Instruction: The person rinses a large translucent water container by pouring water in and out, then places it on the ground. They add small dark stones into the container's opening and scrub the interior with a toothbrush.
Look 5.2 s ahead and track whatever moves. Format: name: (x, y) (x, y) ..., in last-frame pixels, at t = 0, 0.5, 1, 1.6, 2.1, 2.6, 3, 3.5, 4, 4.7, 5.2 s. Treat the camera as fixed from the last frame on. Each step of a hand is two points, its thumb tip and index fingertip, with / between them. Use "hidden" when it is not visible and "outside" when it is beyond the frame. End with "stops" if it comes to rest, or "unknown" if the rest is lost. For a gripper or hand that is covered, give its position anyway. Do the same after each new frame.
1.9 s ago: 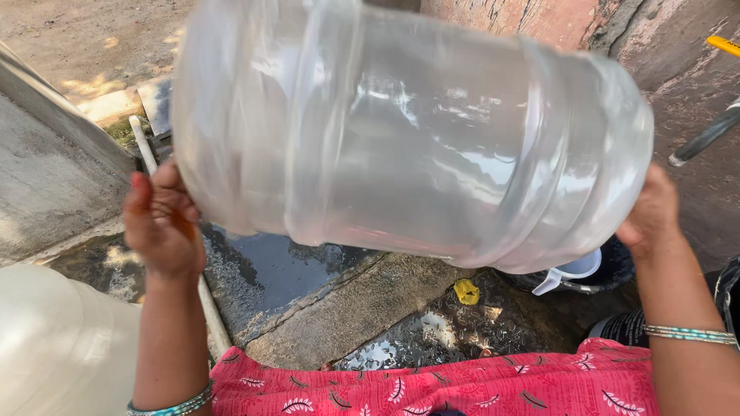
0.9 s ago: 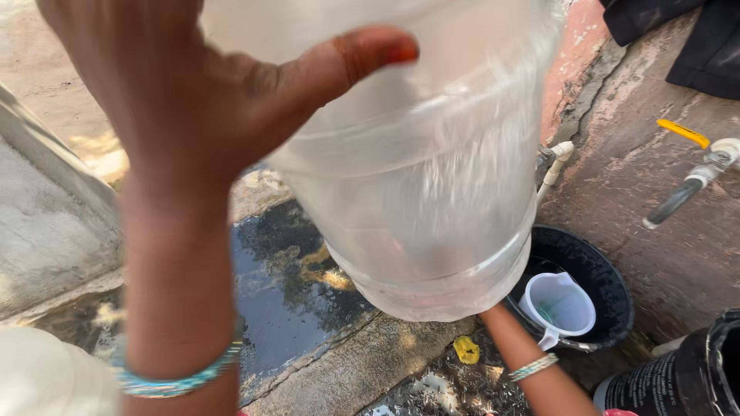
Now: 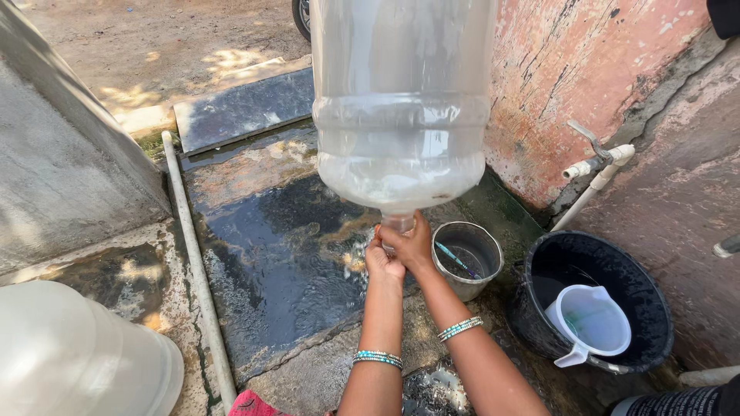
large translucent water container: (401, 87) (448, 116) (426, 120) (379, 130) (365, 102) (501, 125) (536, 160) (582, 162) (332, 130) (389, 168) (457, 186)
left hand: (380, 229)/(387, 221) (380, 223)/(390, 212) (387, 237)/(402, 225) (379, 266)/(397, 253) (296, 218)/(330, 212) (333, 196)/(370, 155) (324, 201)/(357, 182) (330, 223)/(392, 165) (271, 204)/(318, 165) (288, 221)/(331, 185) (374, 235)/(422, 179)
right hand: (382, 229)/(395, 212) (389, 222)/(401, 206) (394, 236)/(403, 221) (376, 273)/(391, 245) (427, 272)/(439, 234) (484, 268)/(495, 230) (504, 308)/(500, 279) (492, 288)/(509, 252) (487, 303)/(506, 256) unknown

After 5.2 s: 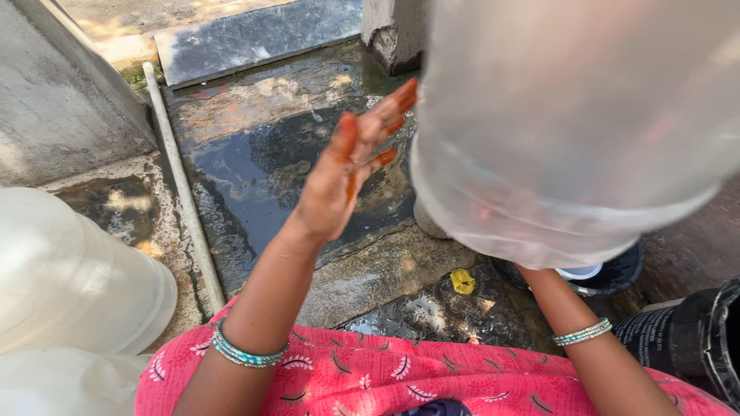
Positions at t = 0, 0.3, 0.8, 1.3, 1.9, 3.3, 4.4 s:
large translucent water container: (433, 108) (474, 119) (547, 139) (519, 140) (595, 159) (312, 71) outside
left hand: (334, 120)/(392, 88) (322, 114)/(347, 89) (358, 111)/(397, 78) (302, 114)/(347, 88) (353, 142)/(398, 88) (274, 119)/(331, 91) (363, 224)/(383, 210)

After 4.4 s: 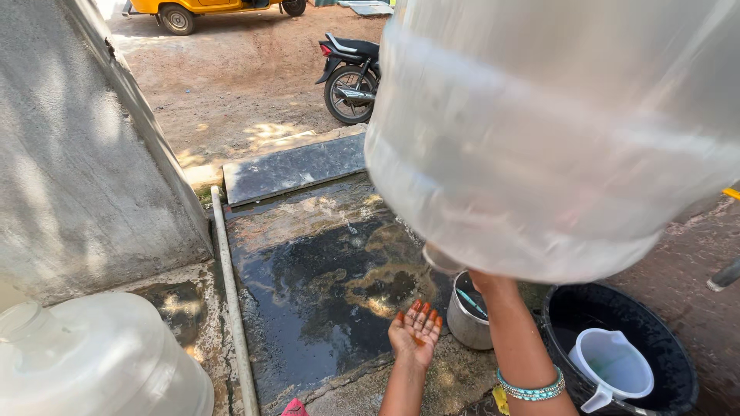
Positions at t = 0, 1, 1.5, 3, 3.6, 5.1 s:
large translucent water container: (549, 133) (404, 152) (492, 187) (563, 157) (564, 91) outside
left hand: (401, 315)/(420, 301) (407, 325)/(429, 322) (408, 326)/(430, 321) (452, 321)/(477, 320) (427, 314)/(446, 308) (397, 306)/(412, 305)
right hand: (433, 224)/(455, 190) (418, 298)/(441, 270) (424, 297)/(448, 275) (500, 274)/(511, 251) (482, 254)/(501, 220) outside

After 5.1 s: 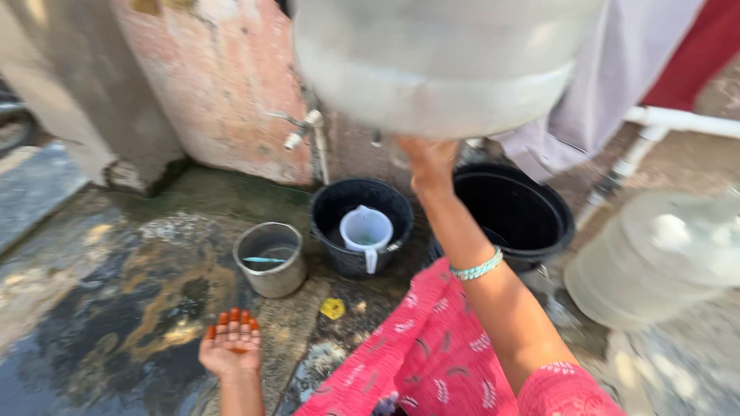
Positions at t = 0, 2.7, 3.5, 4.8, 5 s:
large translucent water container: (439, 58) hidden (245, 314) (181, 333) (180, 335)
small metal pot: (271, 259) (271, 259) hidden (311, 297) (326, 298)
left hand: (211, 328)/(227, 315) outside (194, 293)/(145, 265) (180, 308)/(147, 295) (181, 308)/(147, 295)

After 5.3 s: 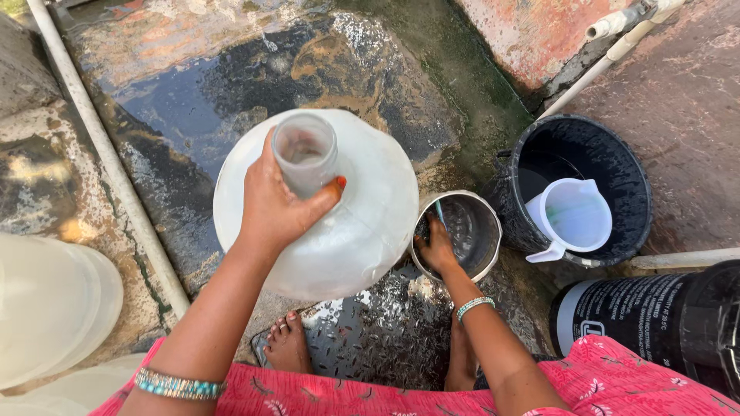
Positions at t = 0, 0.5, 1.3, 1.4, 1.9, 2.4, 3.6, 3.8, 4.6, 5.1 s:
large translucent water container: (317, 202) (324, 199) (319, 209) (319, 211) (327, 217) (333, 236) (358, 241) (353, 241) (336, 239) (306, 224)
handful of small dark stones: hidden hidden (442, 237) (445, 232) (472, 220) (458, 225) (552, 215) (553, 218) (548, 194) hidden
left hand: (341, 186)/(312, 135) (342, 195)/(317, 151) (343, 190)/(317, 141) (344, 190)/(319, 140) (358, 194)/(323, 144) (372, 205)/(349, 152) (480, 250)/(494, 211) (478, 250)/(490, 210) (460, 242)/(476, 186) (318, 226)/(313, 162)
right hand: (417, 241)/(430, 216) (408, 244)/(427, 216) (441, 211)/(435, 223) (448, 206)/(444, 216) (478, 198)/(473, 199) (471, 203)/(464, 202) (598, 201)/(582, 195) (601, 205)/(570, 193) (576, 177)/(576, 168) (419, 245)/(429, 233)

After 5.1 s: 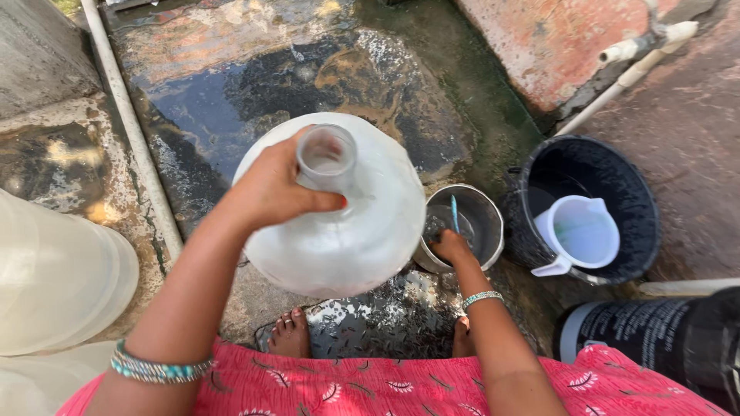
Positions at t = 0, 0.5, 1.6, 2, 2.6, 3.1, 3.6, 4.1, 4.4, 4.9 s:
large translucent water container: (330, 203) (331, 190) (350, 209) (366, 229) (392, 239) (393, 240) (385, 238) (385, 235) (384, 230) (354, 210)
handful of small dark stones: hidden hidden (477, 214) (481, 234) (522, 219) (551, 162) (529, 168) (539, 149) hidden hidden
left hand: (341, 206)/(341, 147) (349, 203)/(343, 151) (382, 217)/(370, 164) (406, 227)/(388, 179) (457, 224)/(444, 171) (464, 225)/(450, 173) (463, 227)/(452, 173) (462, 224)/(450, 171) (445, 219)/(427, 165) (384, 207)/(355, 151)
right hand: (428, 246)/(438, 235) (413, 250)/(443, 242) (489, 201)/(483, 201) (491, 212)/(485, 214) (546, 200)/(542, 201) (610, 135)/(588, 136) (610, 126)/(563, 126) (627, 109)/(595, 115) (576, 188)/(547, 186) (449, 216)/(454, 211)

